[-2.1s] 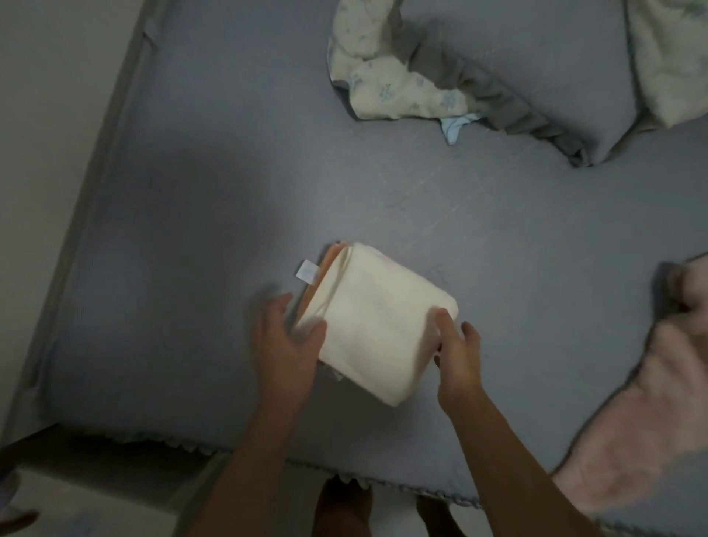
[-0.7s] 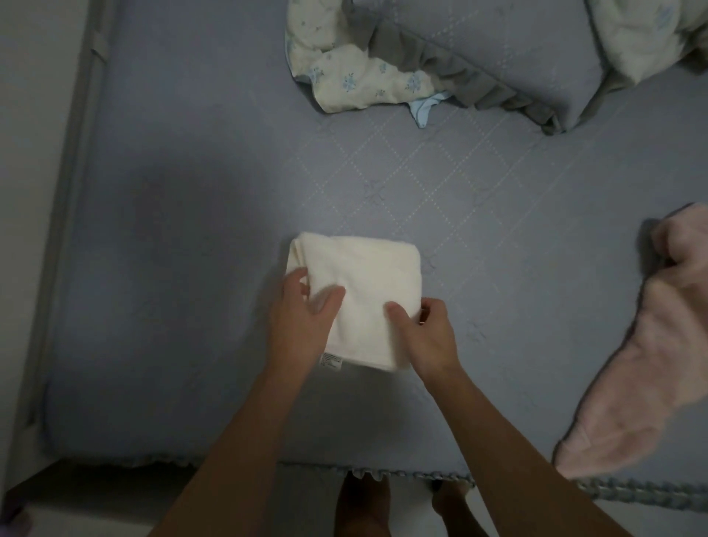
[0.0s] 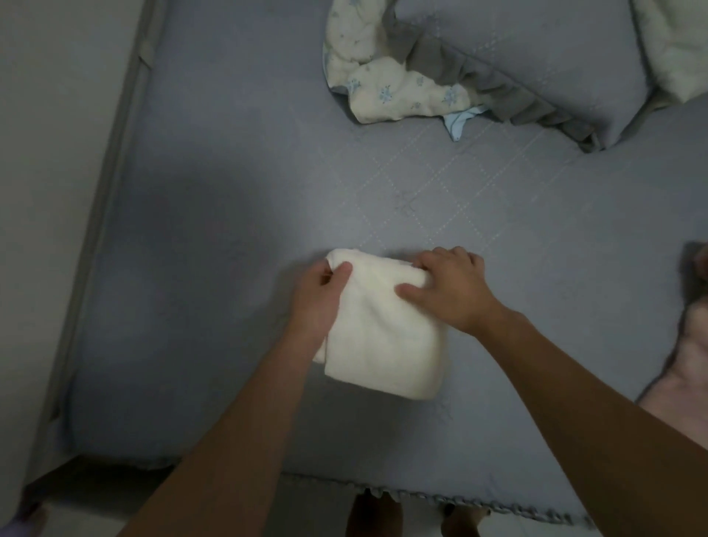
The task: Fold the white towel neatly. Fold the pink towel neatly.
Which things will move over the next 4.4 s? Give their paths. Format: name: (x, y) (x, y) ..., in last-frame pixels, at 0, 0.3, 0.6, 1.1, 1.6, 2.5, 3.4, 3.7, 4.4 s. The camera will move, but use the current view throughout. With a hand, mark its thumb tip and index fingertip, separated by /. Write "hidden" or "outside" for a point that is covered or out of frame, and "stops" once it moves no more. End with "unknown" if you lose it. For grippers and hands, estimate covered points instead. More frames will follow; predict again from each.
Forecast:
white towel: (383, 324) (384, 322) (387, 327) (384, 317) (380, 320) (377, 306) (370, 305) stops
pink towel: (684, 371) (684, 371) (684, 371) (684, 371) (684, 371) (684, 371) outside outside outside
left hand: (346, 263)/(350, 269) (348, 266)/(348, 291) (351, 314)/(358, 307) (347, 339)/(329, 342) (328, 321)/(315, 319) (364, 303)/(341, 271) (675, 383)/(664, 361) outside outside
right hand: (399, 285)/(411, 275) (409, 276)/(423, 267) (366, 264)/(370, 251) (369, 244)/(383, 237) (343, 254)/(356, 238) (398, 307)/(406, 265) outside outside outside

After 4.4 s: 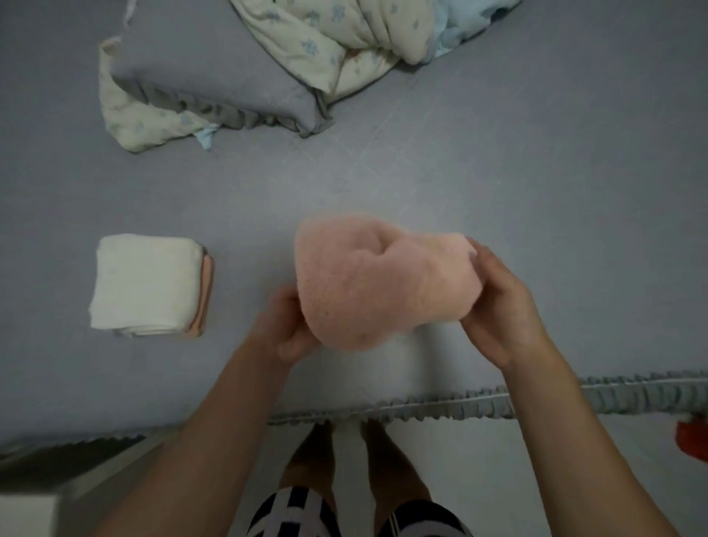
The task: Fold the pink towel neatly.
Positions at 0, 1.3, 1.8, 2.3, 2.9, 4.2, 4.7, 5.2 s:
pink towel: (378, 280) (355, 323) (361, 330) (334, 78) (348, 297) (341, 278) (345, 282) (351, 309)
left hand: (327, 287)/(346, 276) (241, 321)/(240, 330) (285, 339)/(285, 343) (90, 102)/(56, 73) (282, 380)/(285, 379) (270, 250)/(272, 253) (271, 253)/(274, 267) (279, 357)/(281, 360)
right hand: (470, 253)/(446, 247) (477, 306)/(475, 302) (473, 310)/(469, 321) (607, 26)/outside (441, 349)/(440, 349) (427, 234)/(423, 234) (427, 237)/(426, 243) (449, 338)/(446, 346)

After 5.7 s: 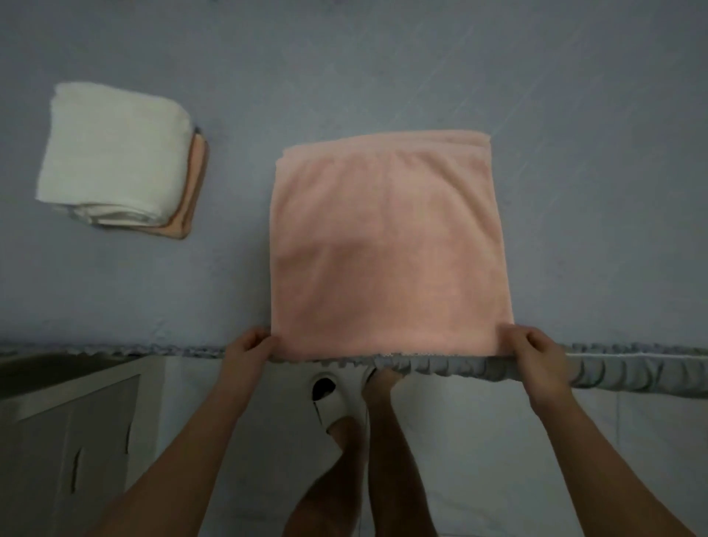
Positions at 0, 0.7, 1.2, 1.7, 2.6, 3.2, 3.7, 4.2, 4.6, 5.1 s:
pink towel: (388, 248) (390, 254) (391, 243) (390, 241) (397, 190) (401, 205) (399, 159) (392, 167) (399, 169) (389, 173)
left hand: (276, 342)/(281, 344) (277, 246)/(270, 243) (282, 149)/(278, 153) (289, 150)/(283, 155) (304, 208)/(298, 228) (274, 294)/(287, 282) (270, 124)/(265, 146) (276, 171)/(279, 191) (285, 189)/(273, 192) (337, 178)/(332, 143)
right hand: (505, 331)/(503, 343) (502, 265)/(504, 258) (493, 132)/(489, 133) (485, 135)/(490, 131) (499, 199)/(495, 217) (558, 262)/(570, 252) (514, 120)/(512, 133) (500, 150)/(501, 165) (507, 146)/(517, 149) (394, 182)/(400, 140)

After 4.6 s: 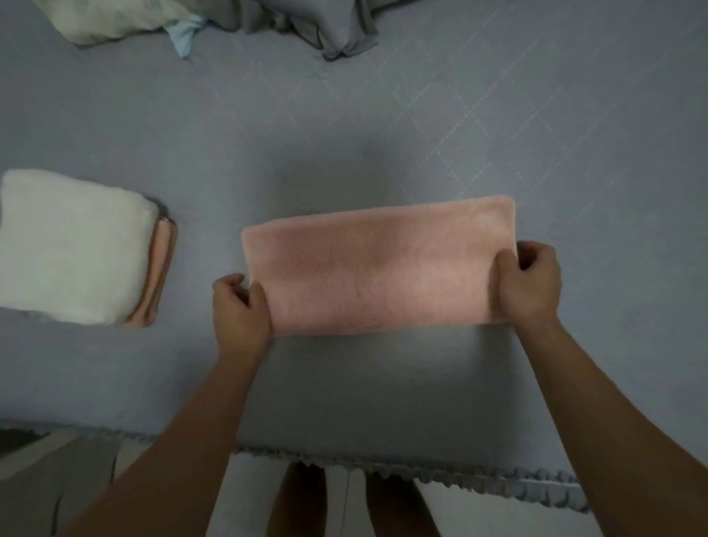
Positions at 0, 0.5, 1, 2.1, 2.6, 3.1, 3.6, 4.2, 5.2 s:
pink towel: (381, 269) (372, 265) (380, 271) (330, 271) (363, 207) (358, 213) (349, 249) (346, 259) (333, 273)
left hand: (254, 286)/(243, 284) (314, 267)/(311, 227) (307, 243)/(302, 219) (261, 354)/(267, 319) (310, 144)/(308, 150) (301, 255)/(299, 235) (301, 257)/(295, 248) (323, 189)/(330, 185) (294, 215)/(288, 191)
right hand: (504, 253)/(517, 250) (376, 276)/(386, 229) (474, 304)/(466, 320) (364, 386)/(359, 335) (429, 169)/(427, 198) (391, 266)/(396, 259) (391, 289)/(385, 303) (387, 208)/(380, 193) (388, 234)/(417, 213)

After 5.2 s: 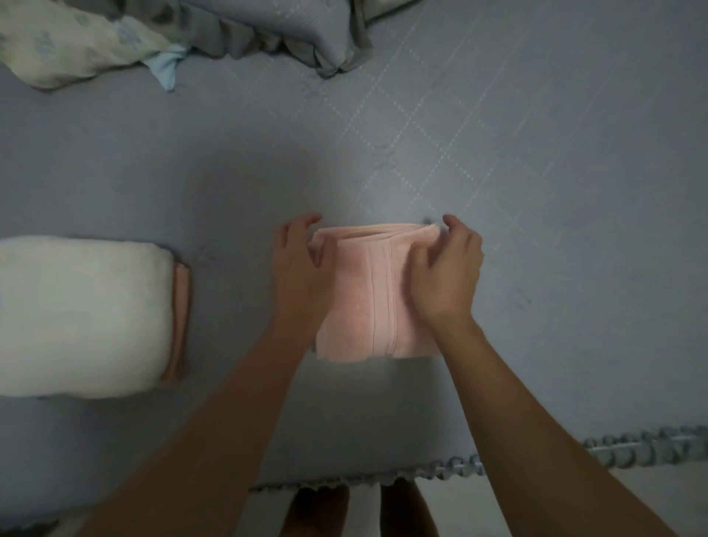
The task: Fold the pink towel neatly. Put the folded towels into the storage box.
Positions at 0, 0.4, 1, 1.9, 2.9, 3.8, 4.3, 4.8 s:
white towel: (83, 317) (83, 317) (83, 317) (83, 317) (64, 405) hidden hidden hidden
pink towel: (376, 292) (382, 290) (380, 288) (223, 307) (68, 320) hidden hidden hidden
left hand: (329, 241)/(317, 217) (325, 251)/(324, 249) (363, 291)/(354, 250) (41, 355)/(132, 305) outside/(60, 326) unknown
right hand: (424, 245)/(446, 220) (422, 272)/(438, 232) (408, 279)/(430, 238) (262, 308)/(270, 264) (100, 339)/(140, 316) unknown

